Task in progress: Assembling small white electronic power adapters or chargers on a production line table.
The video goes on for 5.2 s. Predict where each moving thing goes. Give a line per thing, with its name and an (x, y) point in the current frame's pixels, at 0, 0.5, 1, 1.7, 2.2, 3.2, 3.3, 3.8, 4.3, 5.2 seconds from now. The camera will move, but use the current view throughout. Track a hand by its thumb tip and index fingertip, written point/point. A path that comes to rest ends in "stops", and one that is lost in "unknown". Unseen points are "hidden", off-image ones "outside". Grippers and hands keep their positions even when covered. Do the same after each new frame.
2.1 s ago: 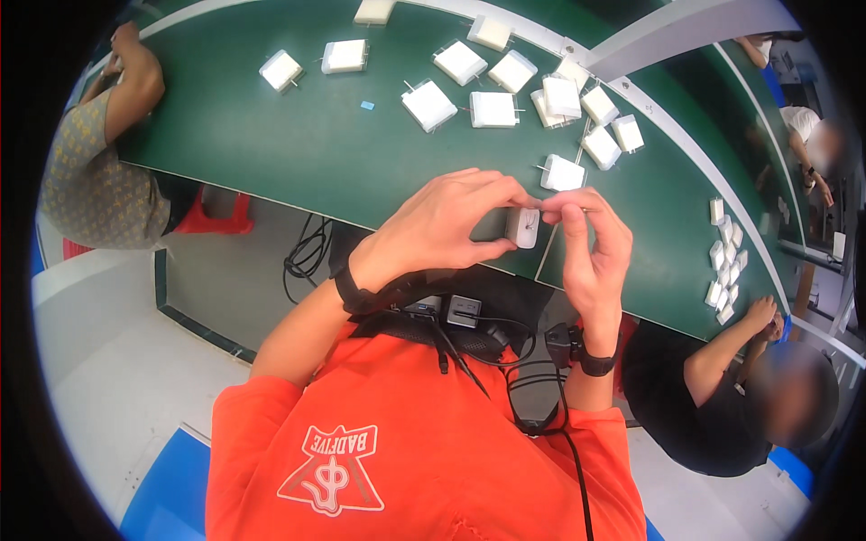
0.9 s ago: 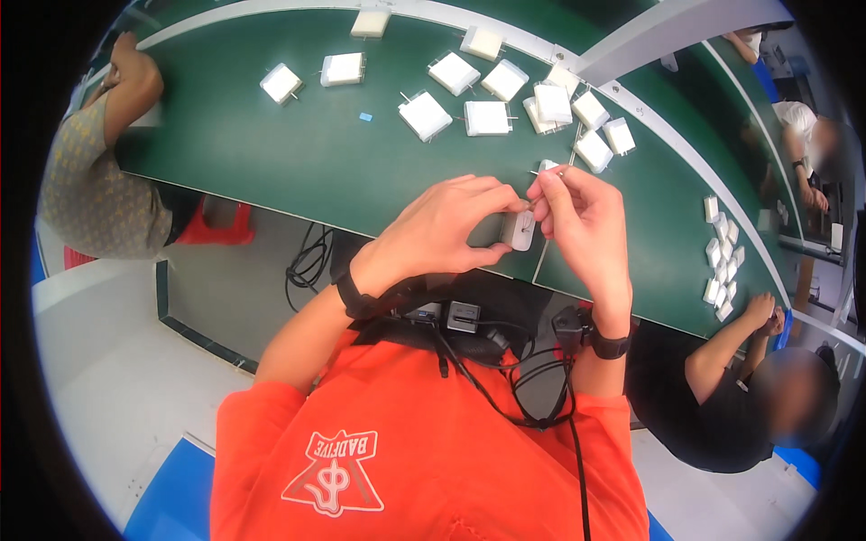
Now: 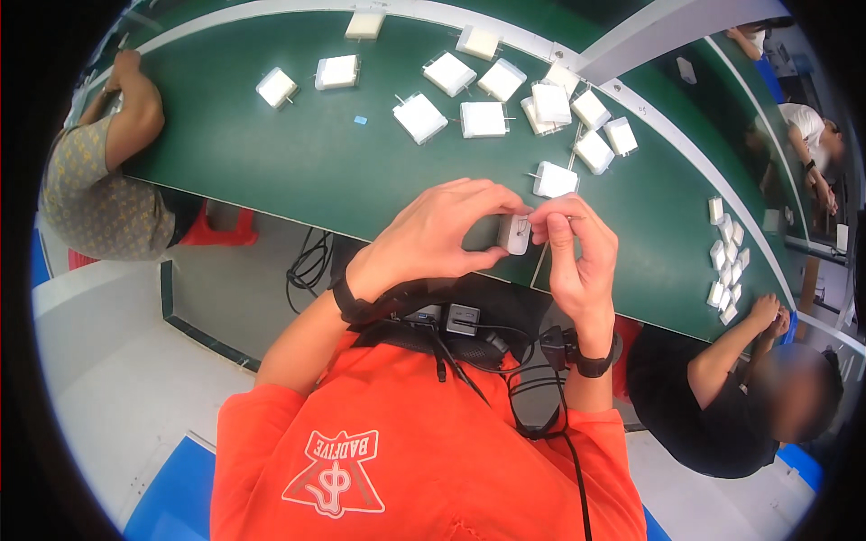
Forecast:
white power adapter: (516, 234) (515, 233) (513, 214) outside outside stops
white power adapter: (364, 24) (364, 24) (364, 24) (364, 24) (364, 24) (509, 224) stops
left hand: (496, 250)/(516, 211) (496, 248)/(517, 211) (490, 237)/(520, 191) outside outside (489, 242)/(503, 198) stops
right hand: (549, 211)/(537, 218) (553, 210)/(541, 218) (603, 207)/(581, 216) (586, 197)/(570, 206) (588, 193)/(571, 203) (601, 222)/(575, 224) (578, 221)/(557, 221) (527, 239)/(531, 225) (524, 227)/(525, 215) (526, 254)/(517, 224)

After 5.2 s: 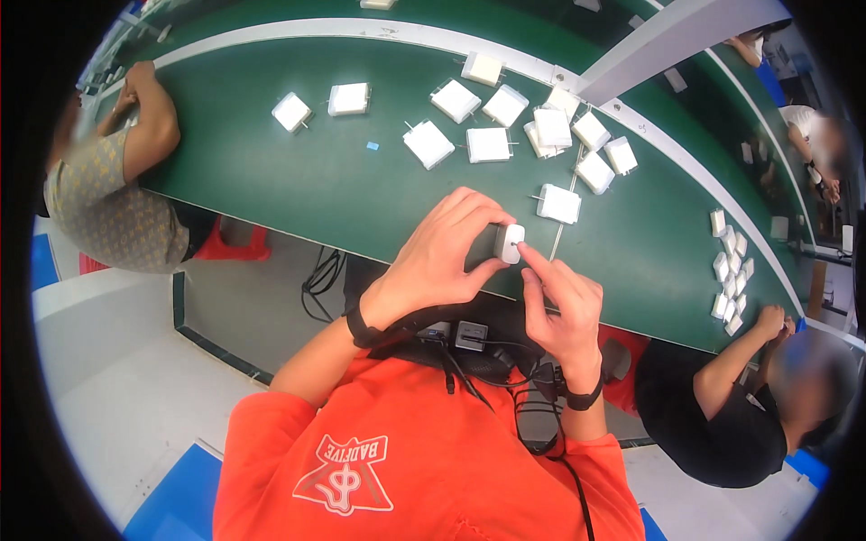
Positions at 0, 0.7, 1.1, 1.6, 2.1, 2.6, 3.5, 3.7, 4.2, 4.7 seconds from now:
right hand: (530, 272)/(521, 244) (533, 271)/(525, 246) (532, 277)/(516, 250) (536, 267)/(529, 241) (534, 266)/(527, 237) (538, 269)/(531, 240) (534, 267)/(529, 241) (529, 263)/(529, 237) (529, 248)/(527, 230) (526, 242)/(518, 238)

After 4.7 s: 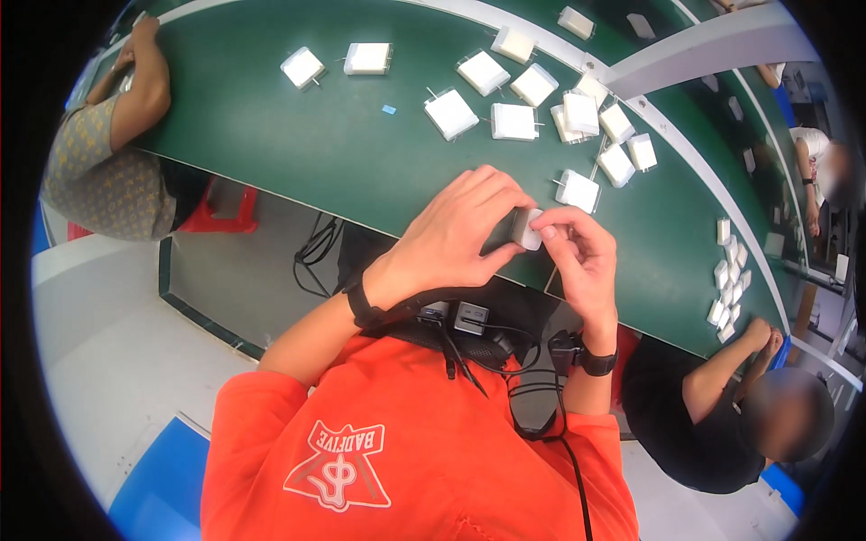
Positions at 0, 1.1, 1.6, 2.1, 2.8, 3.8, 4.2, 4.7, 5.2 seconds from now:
white power adapter: (528, 229) (526, 228) (527, 231) (528, 231) (529, 232) (519, 239) (517, 227) (509, 235) (521, 230)
white power adapter: (576, 22) (576, 22) (576, 22) (576, 22) (576, 22) (576, 22) (576, 22) (687, 129) (674, 157)
right hand: (541, 227)/(533, 223) (542, 227)/(537, 223) (535, 239)/(534, 230) (545, 230)/(540, 224) (546, 226)/(542, 223) (540, 243)/(543, 236) (627, 168)/(641, 153) (664, 131)/(680, 130) (635, 198)/(648, 185)

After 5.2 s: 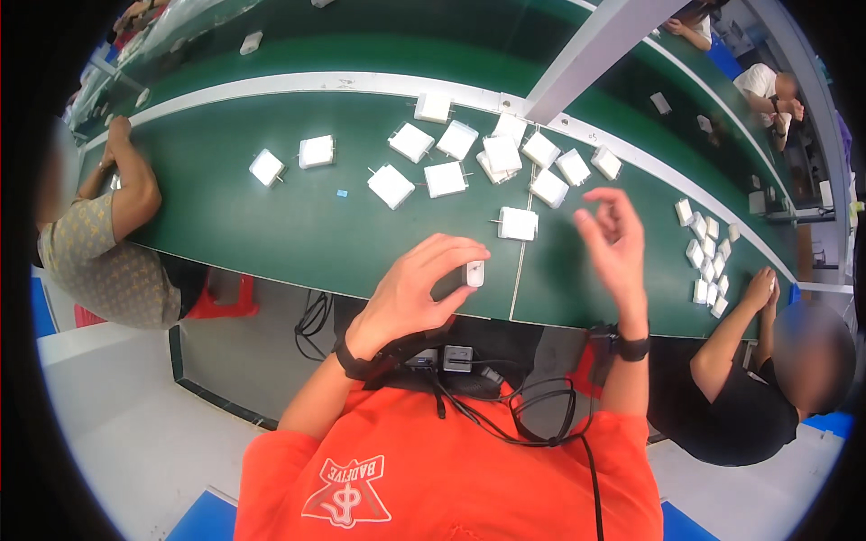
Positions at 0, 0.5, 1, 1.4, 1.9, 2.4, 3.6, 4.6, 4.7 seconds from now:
right hand: (576, 214)/(586, 198) (535, 246)/(519, 249) (518, 256)/(509, 255) (509, 255)/(506, 253) (497, 253)/(500, 254) (529, 208)/(520, 224) (491, 259)/(492, 249) (510, 252)/(502, 253) (509, 250)/(502, 252)

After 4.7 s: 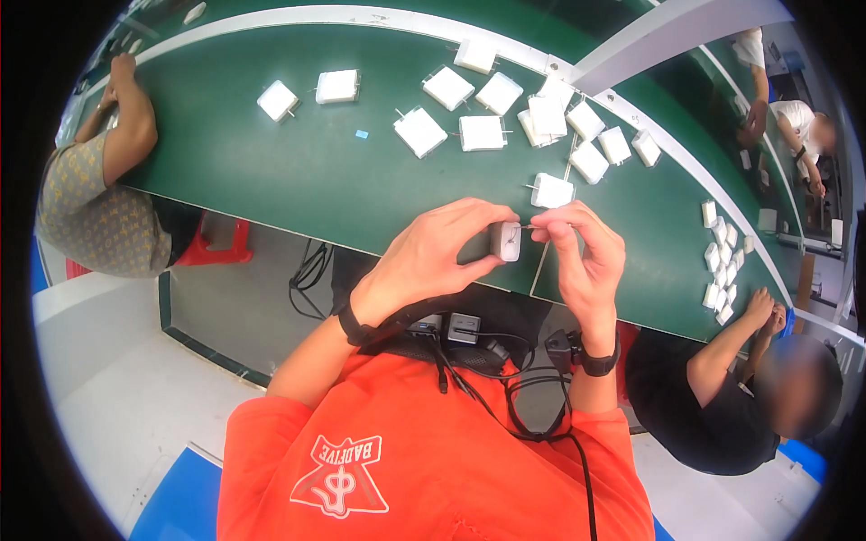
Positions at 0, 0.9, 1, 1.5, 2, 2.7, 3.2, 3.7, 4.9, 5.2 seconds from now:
white power adapter: (506, 241) (505, 240) (506, 242) (507, 243) (500, 242) (506, 244) (507, 243) (506, 243) (516, 247) (516, 261)
left hand: (492, 258)/(510, 219) (494, 257)/(509, 218) (494, 258)/(509, 219) (495, 257)/(515, 218) (495, 261)/(509, 220) (494, 259)/(510, 219) (494, 257)/(511, 219) (495, 257)/(510, 220) (499, 259)/(521, 223) (481, 276)/(505, 229)
right hand: (545, 219)/(537, 219) (527, 226)/(531, 229) (522, 223)/(526, 226) (589, 192)/(571, 207) (509, 249)/(515, 235) (526, 220)/(527, 216) (551, 218)/(536, 217) (537, 223)/(533, 226) (618, 183)/(594, 204) (632, 212)/(608, 226)

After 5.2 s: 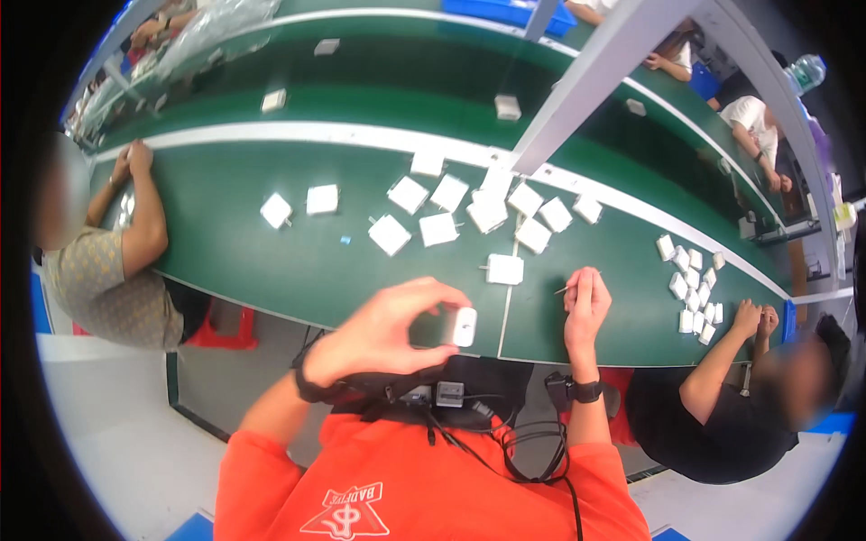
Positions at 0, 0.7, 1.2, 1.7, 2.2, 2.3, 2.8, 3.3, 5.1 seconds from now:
white power adapter: (461, 326) (493, 80) (535, 74) (535, 74) (535, 74) (535, 74) (535, 74) (535, 74) hidden
white power adapter: (507, 107) (507, 107) (507, 107) (540, 123) (463, 194) (461, 266) (476, 314) (483, 317) (484, 322)
left hand: (450, 344)/(464, 304) (464, 100)/(469, 80) (526, 113)/(542, 87) (521, 135)/(547, 121) (463, 219)/(466, 188) (459, 290)/(471, 252) (471, 331)/(480, 295) (477, 337)/(483, 301) (476, 339)/(490, 301)
right hand: (586, 268)/(567, 286) (559, 269)/(546, 282) (553, 274)/(543, 285) (552, 270)/(544, 281) (560, 270)/(547, 284) (568, 270)/(552, 286) (514, 301)/(512, 307) (493, 323)/(489, 313) (497, 313)/(503, 301)

